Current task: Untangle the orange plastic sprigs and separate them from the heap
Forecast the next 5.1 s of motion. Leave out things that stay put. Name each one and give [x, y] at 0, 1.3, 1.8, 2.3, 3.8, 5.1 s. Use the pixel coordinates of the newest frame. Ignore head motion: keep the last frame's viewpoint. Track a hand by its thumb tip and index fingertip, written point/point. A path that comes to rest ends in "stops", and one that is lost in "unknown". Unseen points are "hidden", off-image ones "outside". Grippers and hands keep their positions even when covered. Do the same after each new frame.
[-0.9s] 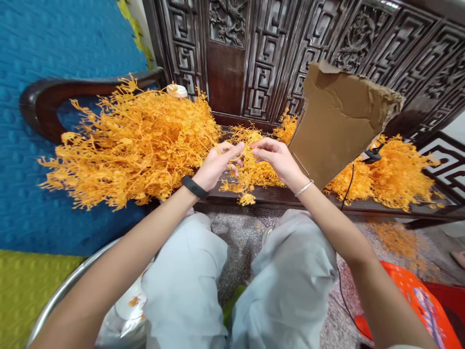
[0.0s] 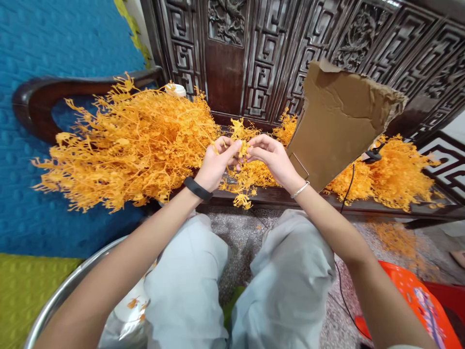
branching orange plastic sprig: [242, 162] [245, 163] [247, 158] [244, 146] [121, 76] [207, 165]
left hand: [246, 143]/[234, 148] [249, 149]/[244, 148] [244, 143]/[245, 146] [230, 126]/[242, 129] [96, 47]/[112, 52] [207, 138]/[212, 145]
right hand: [246, 151]/[251, 147] [246, 156]/[249, 154] [252, 152]/[258, 155] [245, 140]/[257, 145] [254, 147]/[257, 147] [232, 163]/[234, 160]

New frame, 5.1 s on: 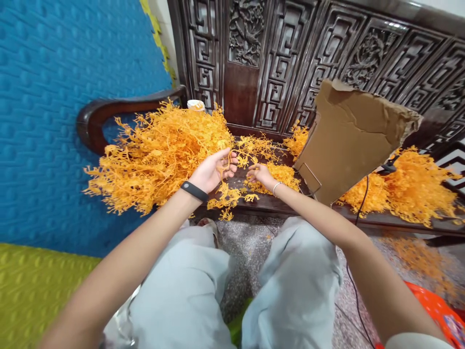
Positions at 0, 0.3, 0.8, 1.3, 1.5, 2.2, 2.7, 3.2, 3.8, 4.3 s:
branching orange plastic sprig: [230, 174] [237, 174] [249, 177] [256, 179] [256, 181] [260, 180] [261, 192] [258, 192] [249, 190] [252, 184]
small orange plastic floret: hidden hidden hidden hidden hidden hidden [287, 168] [284, 163] [285, 148] hidden
left hand: [231, 150]/[235, 156] [234, 149]/[239, 156] [260, 160]/[260, 156] [278, 180]/[267, 184] [283, 191]/[268, 190] [286, 178]/[278, 181] [284, 176]/[280, 185] [274, 169]/[266, 176] [262, 150]/[244, 166] [264, 160]/[261, 165]
right hand: [247, 172]/[250, 169] [261, 151]/[257, 154] [274, 166]/[278, 163] [283, 169]/[283, 162] [271, 186]/[276, 182] [289, 171]/[288, 168] [293, 169]/[293, 171] [286, 166]/[291, 170] [284, 148]/[288, 158] [273, 163]/[274, 159]

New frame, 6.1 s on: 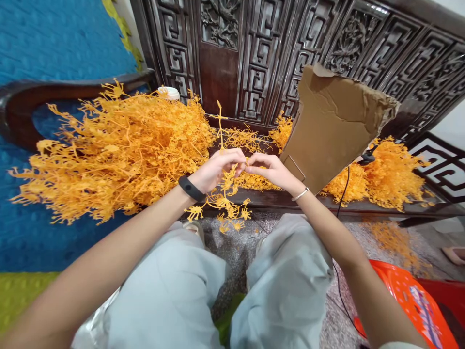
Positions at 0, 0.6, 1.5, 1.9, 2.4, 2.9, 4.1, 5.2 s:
branching orange plastic sprig: [225, 187] [224, 184] [231, 199] [233, 208] [229, 219] [235, 189] [250, 183] [221, 192]
left hand: [247, 161]/[242, 168] [248, 159]/[243, 166] [258, 176]/[239, 183] [252, 190]/[229, 195] [247, 196]/[217, 199] [216, 108]/[203, 142] [245, 138]/[239, 154] [222, 152]/[217, 165]
right hand: [245, 171]/[247, 172] [245, 168]/[247, 170] [264, 190]/[258, 195] [270, 202]/[267, 209] [264, 198]/[259, 203] [246, 135]/[237, 140] [258, 150]/[262, 153] [239, 183]/[238, 176]

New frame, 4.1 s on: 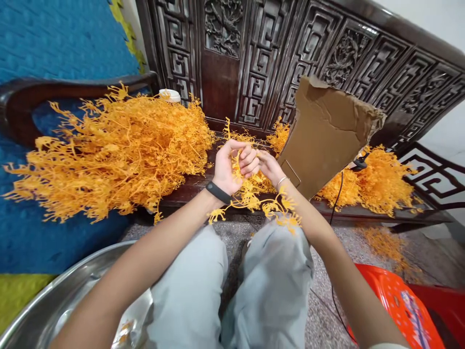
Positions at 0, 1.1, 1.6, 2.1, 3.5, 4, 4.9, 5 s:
branching orange plastic sprig: [247, 185] [219, 193] [223, 194] [220, 191] [222, 200] [233, 205] [244, 182] [241, 183]
left hand: [244, 142]/[237, 157] [221, 154]/[215, 167] [222, 151]/[216, 165] [235, 158]/[225, 171] [224, 142]/[212, 167] [217, 126]/[227, 163] [240, 128]/[262, 145] [245, 125]/[267, 142]
right hand: [256, 154]/[259, 157] [236, 185]/[235, 178] [232, 182]/[236, 179] [236, 184]/[239, 186] [247, 186]/[247, 186] [258, 183]/[263, 183] [268, 160]/[268, 161] [268, 161]/[269, 162]

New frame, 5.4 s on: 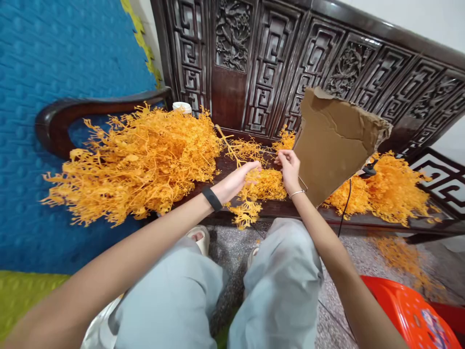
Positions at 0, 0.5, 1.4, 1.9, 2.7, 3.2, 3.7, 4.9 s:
branching orange plastic sprig: [243, 186] [243, 194] [244, 193] [248, 192] [239, 194] [242, 200] [233, 190] [241, 193]
small orange plastic floret: hidden hidden hidden hidden hidden [259, 178] [307, 155] hidden
left hand: [261, 161]/[265, 167] [249, 157]/[258, 156] [254, 182]/[241, 181] [255, 176]/[251, 169] [258, 176]/[252, 181] [252, 157]/[240, 178] [227, 141]/[215, 165] [252, 162]/[245, 175]
right hand: [278, 154]/[278, 156] [243, 177]/[247, 182] [257, 175]/[261, 178] [262, 170]/[261, 169] [257, 180]/[264, 180] [263, 179]/[267, 182] [304, 155]/[305, 162] [268, 158]/[260, 170]

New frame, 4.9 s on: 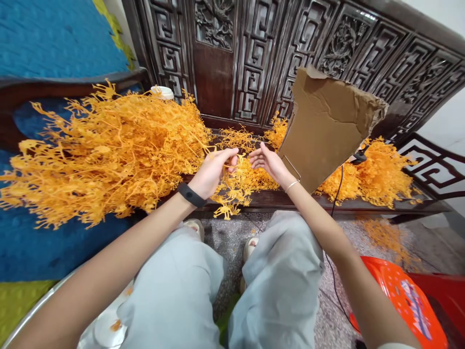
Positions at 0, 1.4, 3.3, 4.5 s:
branching orange plastic sprig: [230, 183] [237, 192] [228, 179] [224, 176]
left hand: [240, 149]/[233, 164] [235, 141]/[227, 160] [222, 139]/[224, 153] [208, 124]/[225, 153]
right hand: [259, 145]/[251, 158] [244, 168]/[245, 181] [261, 156]/[260, 157] [229, 172]/[229, 174]

